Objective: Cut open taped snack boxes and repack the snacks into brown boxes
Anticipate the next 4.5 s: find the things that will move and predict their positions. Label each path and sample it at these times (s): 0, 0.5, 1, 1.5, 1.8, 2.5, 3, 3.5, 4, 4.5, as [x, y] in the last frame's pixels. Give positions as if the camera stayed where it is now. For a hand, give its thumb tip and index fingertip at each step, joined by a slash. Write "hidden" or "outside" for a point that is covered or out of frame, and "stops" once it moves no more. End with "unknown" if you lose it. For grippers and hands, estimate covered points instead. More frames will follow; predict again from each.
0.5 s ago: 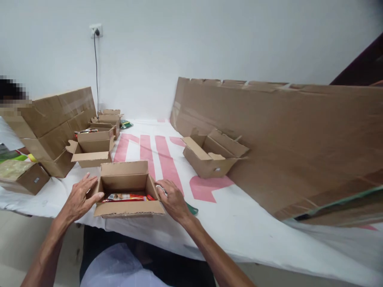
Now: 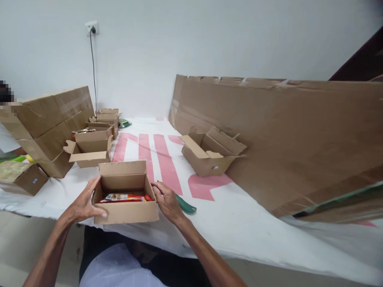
red snack bag: [126, 198] [126, 198] [117, 205] [117, 206] [118, 202] [121, 195] [118, 178] [118, 167] [107, 154] [110, 153]
left hand: [107, 213]/[102, 174] [109, 219]/[99, 178] [109, 221]/[98, 180] [111, 224]/[99, 182] [111, 219]/[101, 178] [112, 215]/[103, 175] [102, 187]/[97, 160] [108, 176]/[109, 174] [102, 163]/[104, 161] [105, 164]/[106, 171]
right hand: [153, 186]/[146, 186] [149, 184]/[143, 182] [134, 210]/[135, 203] [137, 211]/[135, 207] [135, 196]/[137, 204] [135, 189]/[135, 191] [128, 167]/[132, 171] [117, 144]/[121, 141] [115, 158]/[113, 158] [118, 154]/[120, 153]

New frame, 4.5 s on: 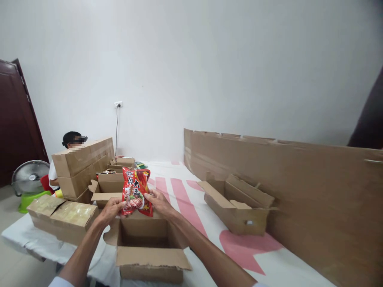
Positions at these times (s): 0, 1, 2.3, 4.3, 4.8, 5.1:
brown cardboard snack box: [148, 247] [148, 247] [150, 245] [155, 255] stops
red snack bag: [136, 191] [137, 192] [175, 171] [183, 180] [155, 178] [148, 192]
open brown cardboard box: [108, 190] [108, 190] [108, 190] hidden [126, 176] [126, 176]
left hand: [130, 202]/[129, 209] [131, 203]/[130, 209] [139, 275]/[136, 267] unknown
right hand: [142, 193]/[143, 193] [142, 195]/[144, 195] [175, 181]/[173, 175] [183, 189]/[181, 185] [161, 188]/[157, 183] [153, 195]/[153, 195]

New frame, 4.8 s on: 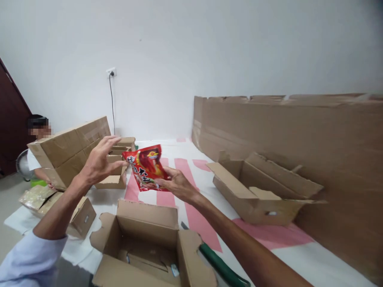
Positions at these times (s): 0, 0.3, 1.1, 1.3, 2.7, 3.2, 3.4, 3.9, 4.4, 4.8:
brown cardboard snack box: [147, 249] [147, 249] [147, 251] [149, 251] [150, 243] [149, 237] [148, 233] [151, 238] [150, 234] [154, 201]
red snack bag: [147, 167] [139, 183] [109, 189] [109, 188] [105, 188] [107, 183] [106, 185] stops
left hand: [126, 163]/[126, 145] [131, 180]/[133, 178] [104, 184]/[104, 186] [103, 183]/[104, 183] [109, 190]/[105, 187] [114, 190]/[108, 181] [112, 191]/[105, 183] [112, 187]/[108, 185] unknown
right hand: [153, 180]/[150, 173] [145, 187]/[144, 187] [160, 215]/[156, 204] [166, 222]/[159, 210] [163, 206]/[169, 209] [162, 202]/[164, 204] [163, 201]/[165, 203] [162, 201]/[164, 203] [161, 201]/[163, 204] [167, 180]/[167, 180]

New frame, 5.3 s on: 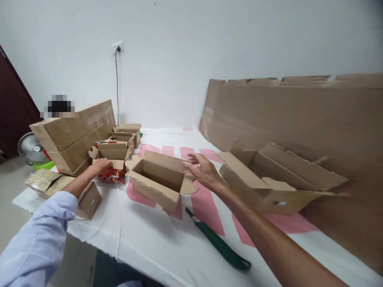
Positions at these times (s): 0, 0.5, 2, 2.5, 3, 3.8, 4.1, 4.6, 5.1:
brown cardboard snack box: [157, 180] [157, 180] [127, 174] [106, 171] [99, 176] stops
red snack bag: [112, 174] [113, 166] hidden hidden hidden hidden hidden hidden hidden
taped cardboard box: [79, 197] [79, 197] [79, 197] [74, 198] [70, 210] [116, 231] [139, 233] stops
left hand: [109, 169]/[110, 170] [116, 169]/[117, 161] [104, 159]/[109, 157] [76, 206]/[81, 183] [89, 214]/[92, 201] [96, 220]/[99, 207] [114, 215]/[117, 209] [116, 216]/[117, 209] [114, 220]/[121, 213]
right hand: [182, 161]/[184, 156] [194, 173]/[194, 166] [137, 186]/[141, 174] [114, 182]/[122, 174] [118, 195]/[125, 185] [149, 229]/[148, 210] [175, 231]/[172, 211] [170, 234]/[172, 210] [168, 224]/[171, 203]

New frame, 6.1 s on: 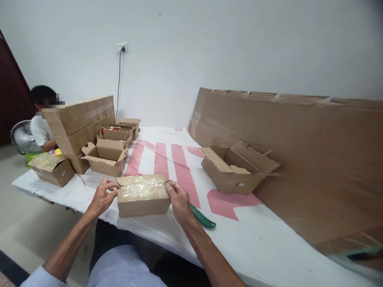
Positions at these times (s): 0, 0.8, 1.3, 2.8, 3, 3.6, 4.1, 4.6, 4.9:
green utility knife: [202, 218] [201, 191] [143, 174] [199, 167] [194, 192] [203, 211] stops
left hand: [118, 190]/[121, 189] [127, 192]/[130, 180] [126, 197]/[131, 179] [125, 193]/[131, 177] [127, 193]/[131, 175] [129, 194]/[127, 171] [118, 175]/[123, 168] [129, 209]/[128, 175] [133, 212]/[127, 175]
right hand: [166, 182]/[164, 185] [197, 188]/[196, 196] [148, 172]/[148, 177] [200, 164]/[201, 170] [200, 195]/[199, 197] [161, 203]/[166, 192] [155, 193]/[160, 196] [179, 194]/[183, 202] [162, 200]/[159, 197]

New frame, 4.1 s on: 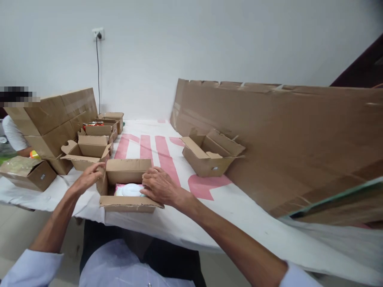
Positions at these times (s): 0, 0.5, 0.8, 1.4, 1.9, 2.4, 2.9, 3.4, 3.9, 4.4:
taped cardboard box: [127, 187] [132, 193] [132, 191] [132, 193] [131, 192] [128, 196] stops
pink and blue wipes pack: [129, 190] [129, 190] [129, 195] [126, 198] [122, 191] [121, 174] [116, 158] [117, 151] [122, 153] [123, 151]
left hand: [101, 175]/[107, 167] [115, 208]/[112, 173] [119, 211]/[111, 174] [121, 215]/[111, 176] [117, 211]/[112, 174] [116, 187]/[118, 154] [110, 161]/[113, 152] [113, 163]/[113, 148] [116, 164]/[118, 145] [114, 164]/[117, 148]
right hand: [140, 188]/[145, 191] [162, 186]/[166, 194] [146, 194]/[144, 192] [140, 204]/[132, 191] [134, 199]/[127, 181] [128, 168]/[125, 163] [134, 156]/[128, 150] [133, 140]/[127, 143] [135, 143]/[127, 148] [139, 141]/[130, 144]

